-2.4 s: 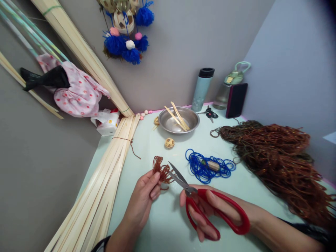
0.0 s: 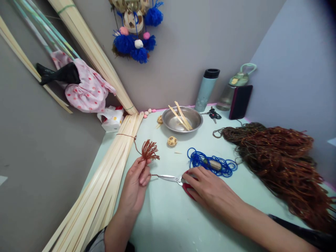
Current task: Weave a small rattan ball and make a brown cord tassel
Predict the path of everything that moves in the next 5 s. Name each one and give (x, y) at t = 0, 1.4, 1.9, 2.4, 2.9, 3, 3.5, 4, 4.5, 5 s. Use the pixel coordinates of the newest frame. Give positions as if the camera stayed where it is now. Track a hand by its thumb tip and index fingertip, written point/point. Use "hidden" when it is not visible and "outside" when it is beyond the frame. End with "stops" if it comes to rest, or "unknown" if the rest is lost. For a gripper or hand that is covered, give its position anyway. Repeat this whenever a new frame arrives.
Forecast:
red-handled scissors: (184, 183) (210, 156) (210, 156) (210, 156) (210, 156) (210, 156) (210, 156) (210, 156) (208, 157) (216, 151)
brown cord tassel: (149, 152) (177, 188) (177, 175) (176, 175) (177, 176) (176, 175) (177, 176) (175, 180) (163, 170) (159, 165)
left hand: (147, 160)/(145, 160) (178, 177)/(175, 182) (175, 174)/(173, 177) (178, 182)/(172, 168) (176, 177)/(176, 176) (172, 173)/(170, 172) (174, 175)/(172, 174) (180, 184)/(179, 170) (166, 171)/(169, 172) (162, 167)/(165, 175)
right hand: (190, 187)/(183, 182) (176, 182)/(172, 180) (174, 195)/(169, 160) (179, 172)/(180, 172) (179, 174)/(180, 174) (179, 173)/(180, 173) (180, 173)/(181, 173) (176, 178)/(179, 180) (210, 156)/(211, 155) (216, 153)/(214, 142)

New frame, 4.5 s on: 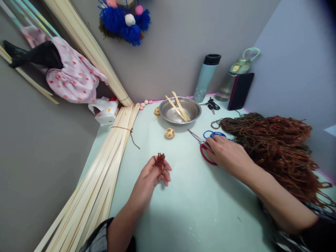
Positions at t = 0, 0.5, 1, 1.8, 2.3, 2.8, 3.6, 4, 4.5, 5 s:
red-handled scissors: (206, 148) (215, 142) (198, 175) (199, 184) (197, 181) (200, 181) (199, 183) (198, 181) (196, 180) (199, 184)
brown cord tassel: (160, 162) (156, 157) (157, 158) (166, 167) (167, 166) (170, 167) (170, 169) (168, 170) (167, 168) (169, 173)
left hand: (164, 163)/(167, 164) (160, 159)/(163, 167) (160, 159)/(165, 169) (169, 170)/(166, 185) (165, 164)/(171, 180) (169, 169)/(169, 185) (173, 172)/(169, 189) (173, 175)/(168, 191) (173, 173)/(170, 189) (176, 180)/(176, 193)
right hand: (209, 147)/(209, 146) (214, 143)/(213, 133) (197, 202)/(177, 164) (192, 200)/(175, 178) (188, 197)/(172, 174) (190, 194)/(178, 183) (190, 202)/(172, 174) (190, 199)/(178, 183) (188, 196)/(175, 178) (193, 206)/(176, 179)

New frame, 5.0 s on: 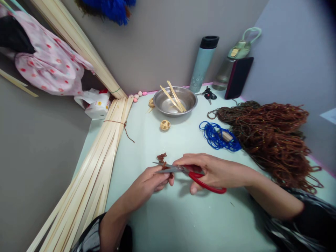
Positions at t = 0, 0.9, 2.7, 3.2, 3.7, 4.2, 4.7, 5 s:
red-handled scissors: (193, 174) (190, 175) (194, 143) stops
brown cord tassel: (163, 165) (161, 165) (148, 160) (167, 164) (170, 160) (165, 162) (161, 168) (160, 169)
left hand: (170, 172)/(170, 184) (171, 173)/(165, 186) (157, 168)/(158, 158) (178, 173)/(177, 153) (163, 157)/(163, 159) (160, 155)/(159, 158) stops
right hand: (187, 196)/(171, 171) (180, 192)/(173, 178) unknown

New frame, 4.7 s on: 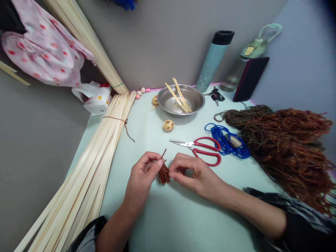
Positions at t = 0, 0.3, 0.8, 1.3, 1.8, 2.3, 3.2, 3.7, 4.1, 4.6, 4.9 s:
brown cord tassel: (163, 174) (162, 174) (161, 172) (173, 184) (168, 186) (161, 183) (166, 174) (166, 173) (165, 175) (168, 176) (164, 175)
left hand: (164, 159)/(162, 162) (162, 159)/(161, 162) (158, 156)/(158, 161) (177, 171)/(172, 177) (174, 169)/(171, 175) (171, 166)/(167, 167) (170, 164)/(167, 168) (169, 164)/(167, 171) (166, 163)/(164, 169) (177, 172)/(174, 177) (171, 165)/(168, 170)
right hand: (169, 175)/(171, 180) (164, 174)/(167, 177) (169, 170)/(174, 178) (170, 163)/(184, 174) (170, 164)/(184, 177) (169, 171)/(174, 169) (168, 175)/(174, 173) (174, 163)/(175, 167) (181, 161)/(173, 162) (173, 162)/(177, 169) (168, 174)/(179, 185)

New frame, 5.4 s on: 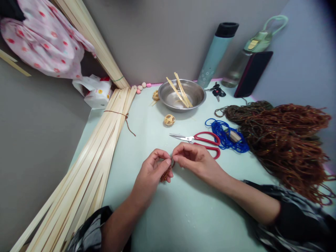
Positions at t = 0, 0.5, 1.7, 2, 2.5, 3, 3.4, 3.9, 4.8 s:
brown cord tassel: (165, 172) (164, 172) (160, 172) (160, 172) (165, 170) (165, 165) (164, 165) (164, 167) (168, 166)
left hand: (171, 157)/(168, 160) (171, 157)/(167, 162) (170, 156)/(168, 162) (169, 156)/(167, 162) (181, 166)/(174, 169) (173, 159)/(172, 166) (174, 160)/(172, 162) (175, 163)/(173, 164) (171, 158)/(170, 163)
right hand: (170, 159)/(174, 160) (169, 162)/(173, 159) (179, 158)/(171, 160) (180, 150)/(175, 150) (171, 163)/(174, 161) (177, 147)/(179, 155) (173, 152)/(182, 164) (172, 155)/(182, 165) (171, 163)/(177, 163)

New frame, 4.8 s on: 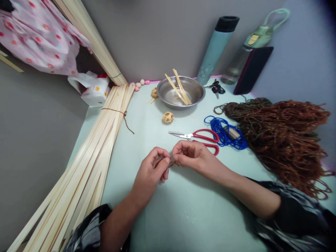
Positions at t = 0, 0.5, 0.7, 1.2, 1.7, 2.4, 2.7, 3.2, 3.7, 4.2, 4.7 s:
left hand: (170, 156)/(168, 160) (170, 158)/(168, 163) (169, 155)/(168, 162) (166, 150)/(165, 155) (167, 151)/(168, 156) (170, 155)/(173, 158) (169, 153)/(169, 153) (171, 155)/(168, 156) (165, 151)/(163, 155) (168, 154)/(167, 157) (172, 158)/(169, 158)
right hand: (170, 160)/(176, 160) (170, 164)/(175, 162) (171, 164)/(175, 163) (170, 162)/(175, 163) (171, 156)/(174, 155) (167, 164)/(169, 165) (172, 158)/(174, 158) (170, 156)/(175, 157) (167, 161)/(170, 166) (171, 150)/(173, 158) (173, 147)/(177, 155)

